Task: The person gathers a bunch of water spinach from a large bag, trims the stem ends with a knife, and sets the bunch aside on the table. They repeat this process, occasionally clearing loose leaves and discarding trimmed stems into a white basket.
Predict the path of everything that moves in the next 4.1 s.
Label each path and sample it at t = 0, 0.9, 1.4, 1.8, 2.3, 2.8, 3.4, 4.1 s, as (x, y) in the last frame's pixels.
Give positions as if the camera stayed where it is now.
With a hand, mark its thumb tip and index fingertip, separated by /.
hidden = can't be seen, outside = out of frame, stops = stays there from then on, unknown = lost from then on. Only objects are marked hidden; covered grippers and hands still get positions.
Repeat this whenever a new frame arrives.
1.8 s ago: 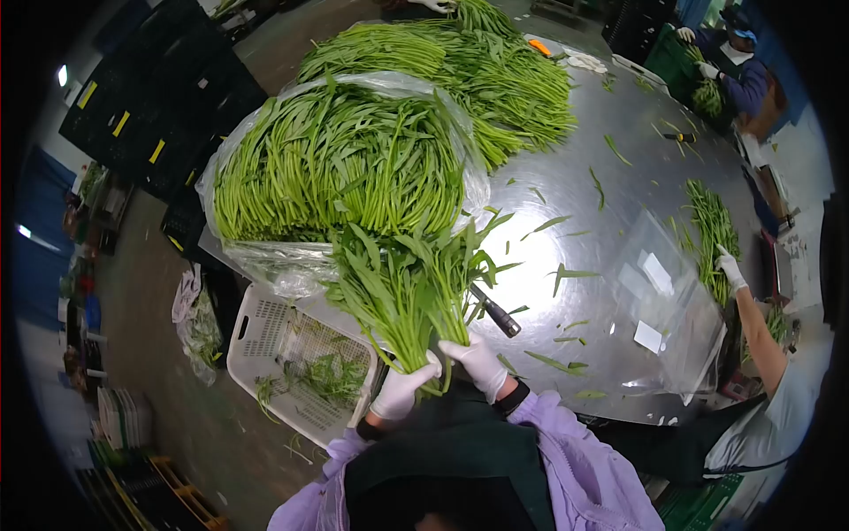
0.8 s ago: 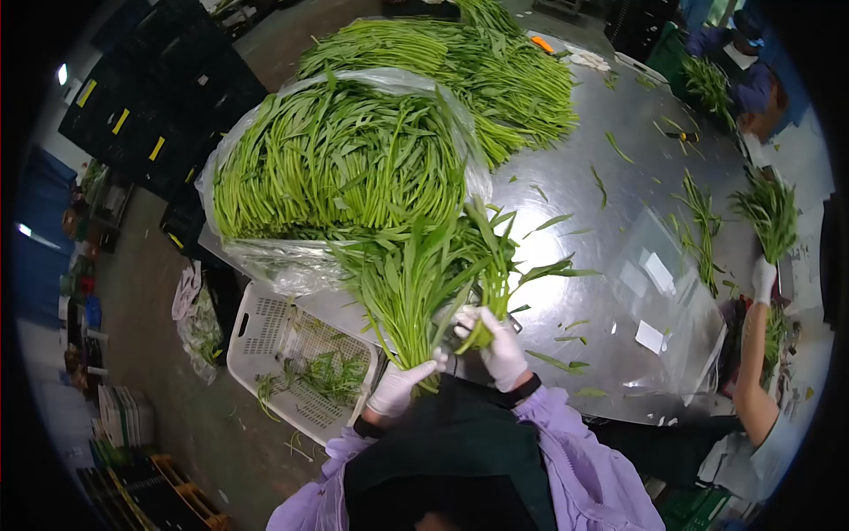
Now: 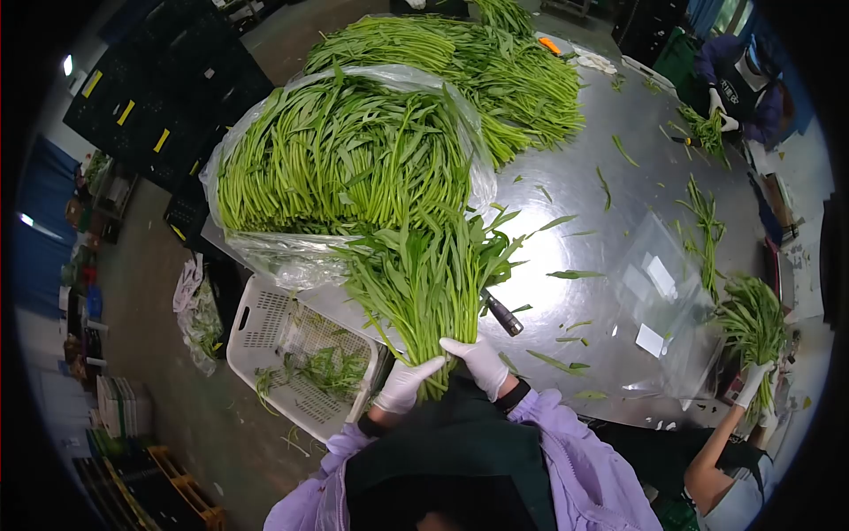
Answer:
bunch of water spinach: (424, 292) (426, 288) (412, 292) (417, 282) (418, 293) (426, 277) (416, 308) (474, 285)
left hand: (440, 359)/(437, 336) (412, 346)/(411, 326) (425, 344)/(424, 323) (409, 347)/(419, 328) (399, 342)/(408, 321) (421, 351)/(421, 327) (444, 372)/(457, 357) (538, 356)/(536, 342)
right hand: (442, 341)/(441, 332) (482, 363)/(470, 357) (428, 351)/(432, 342) (430, 347)/(424, 333) (472, 336)/(467, 327) (522, 334)/(514, 330) (447, 378)/(445, 370) (518, 360)/(517, 333)

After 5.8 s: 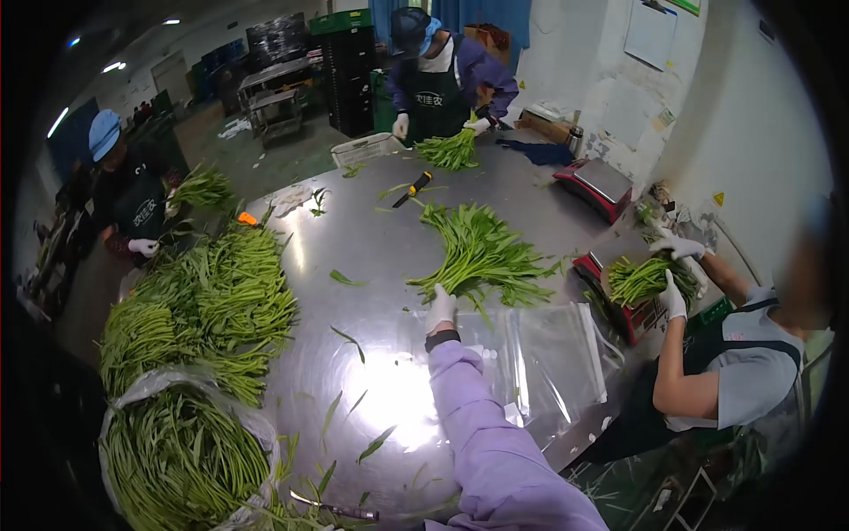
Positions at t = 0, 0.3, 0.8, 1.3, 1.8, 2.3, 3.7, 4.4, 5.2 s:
curved knife with dark handle: (334, 508) (334, 508) (329, 507) (325, 498) (344, 497) (362, 496) stops
handful of loose leaves: (295, 515) (295, 515) outside outside outside outside hidden hidden hidden

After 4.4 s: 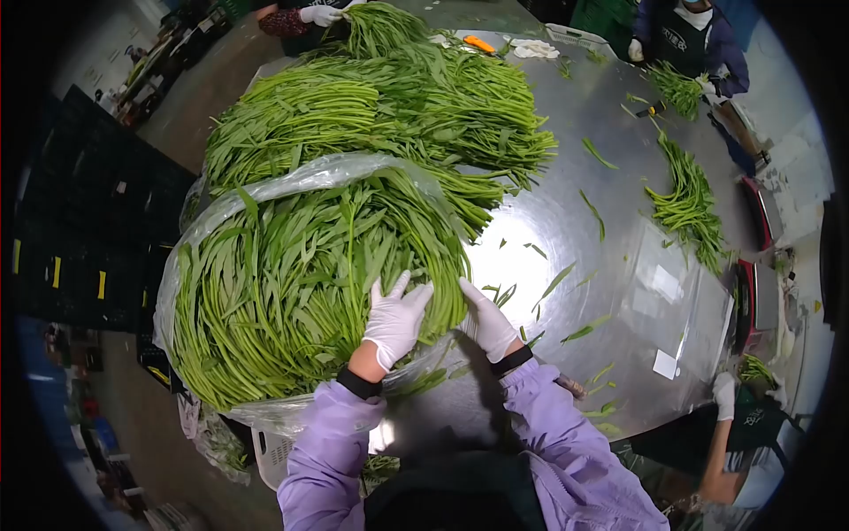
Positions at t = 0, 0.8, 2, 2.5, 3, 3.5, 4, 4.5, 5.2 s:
bunch of water spinach: (435, 265) (423, 269) (576, 311) (482, 469) (459, 503) outside outside outside (421, 528)
curved knife with dark handle: (568, 385) (568, 385) (568, 385) (568, 385) (550, 372) (407, 521) outside (390, 523) (527, 389)
left hand: (417, 312)/(429, 286) (419, 324)/(423, 308) (493, 435)/(493, 419) (556, 492)/(546, 441) (470, 514)/(457, 496) outside/(377, 526) outside outside (382, 515)/(382, 508)
right hand: (463, 282)/(440, 278) (431, 308)/(426, 302) (588, 397)/(577, 396) (552, 471)/(541, 457) (552, 407)/(560, 377) outside/(422, 526) outside (373, 530)/outside (540, 413)/(546, 384)

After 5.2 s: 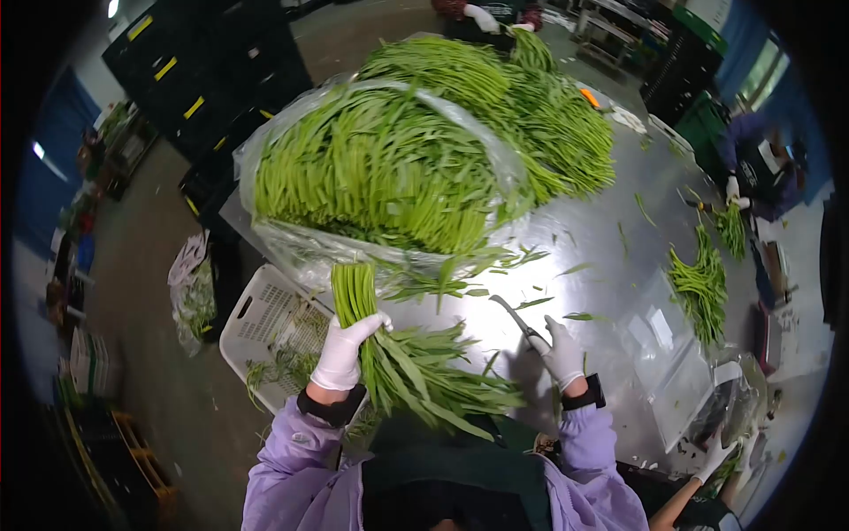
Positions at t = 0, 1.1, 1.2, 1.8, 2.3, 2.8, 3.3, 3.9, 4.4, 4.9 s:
bunch of water spinach: (398, 358) (490, 336) (496, 336) (503, 346) (481, 333) (452, 331) (442, 339) (426, 349) (431, 348) (419, 351)
curved knife with dark handle: (525, 329) (550, 336) stops
left hand: (377, 318)/(381, 313) (455, 350)/(455, 359) (480, 341)/(483, 339) (503, 384)/(511, 373) (469, 380)/(475, 359) (429, 390)/(441, 357) (413, 409)/(429, 388) (390, 421)/(403, 395) (402, 422)/(418, 393) (392, 424)/(408, 395)
right hand: (532, 340)/(545, 324) (489, 381)/(469, 382) (485, 386)/(468, 384) (471, 396)/(461, 395) (541, 359)/(539, 342) (537, 354)/(528, 366) (548, 330)/(535, 322) (529, 362)/(522, 361) (534, 346)/(536, 327) (518, 360)/(519, 346)

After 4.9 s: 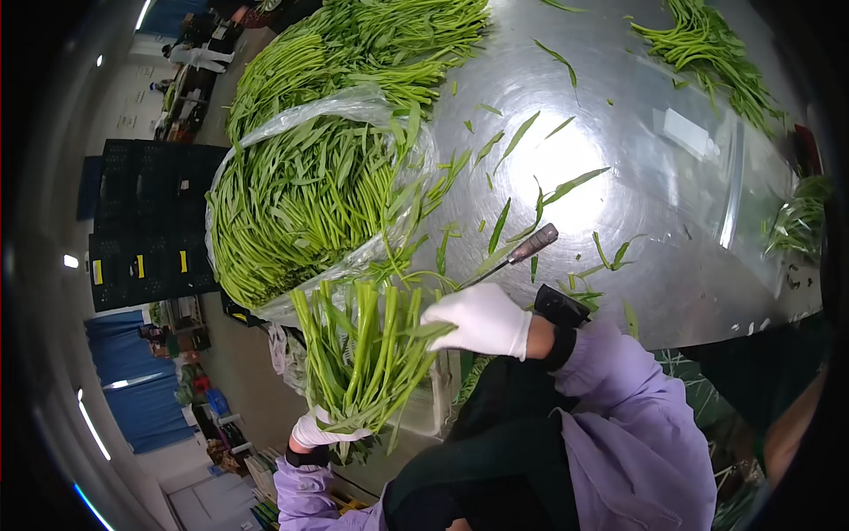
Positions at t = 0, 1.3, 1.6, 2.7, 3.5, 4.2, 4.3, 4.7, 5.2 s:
bunch of water spinach: (363, 364) (359, 380) (367, 382) (360, 377) (364, 400) (357, 423) (353, 423) (367, 416) (378, 417)
left hand: (365, 438)/(371, 407) (367, 456)/(373, 419) (368, 463)/(373, 421) (371, 454)/(377, 425) (369, 470)/(371, 438) (386, 480)/(371, 440) (383, 482)/(368, 440) (392, 479)/(381, 432) (401, 477)/(393, 441)
right hand: (432, 342)/(433, 319) (382, 371)/(382, 351) (403, 297)/(409, 288) (409, 347)/(417, 340) (402, 339)/(400, 342) (429, 301)/(431, 299) (425, 325)/(418, 307) (387, 391)/(379, 377) (388, 368)/(385, 338)

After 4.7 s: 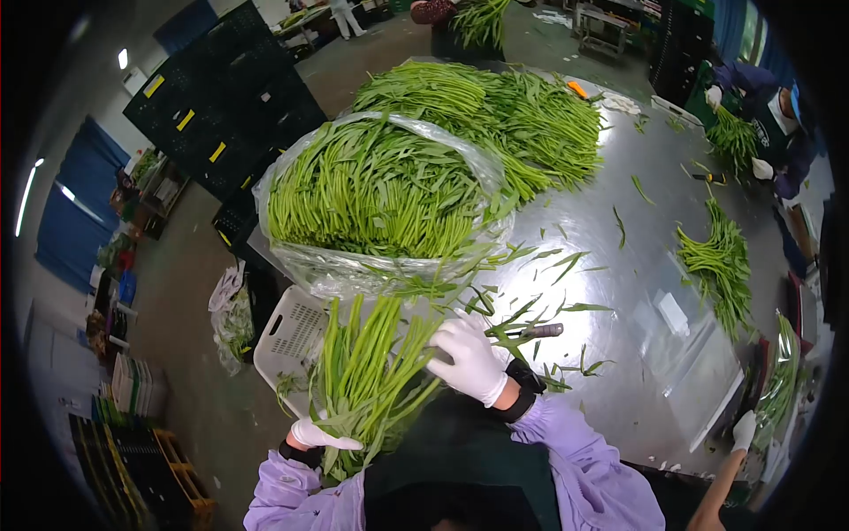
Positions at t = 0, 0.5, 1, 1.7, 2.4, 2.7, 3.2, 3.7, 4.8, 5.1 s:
bunch of water spinach: (369, 382) (383, 387) (395, 389) (392, 396) (389, 383) (388, 381) (395, 375) (409, 384) (402, 378) (405, 378)
left hand: (360, 449)/(368, 404) (370, 450)/(383, 414) (366, 449)/(381, 420) (374, 432)/(376, 415) (367, 418)/(366, 406) (368, 411)/(372, 395) (366, 398)/(373, 380) (379, 406)/(388, 384) (379, 408)/(382, 392) (379, 413)/(377, 399)
right hand: (432, 362)/(436, 347) (455, 341)/(466, 319) (455, 342)/(453, 318) (426, 391)/(434, 364) (436, 353)/(434, 319) (466, 313)/(469, 300) (492, 320)/(496, 313) (440, 355)/(444, 340) (436, 358)/(444, 357) (478, 364)/(473, 376)

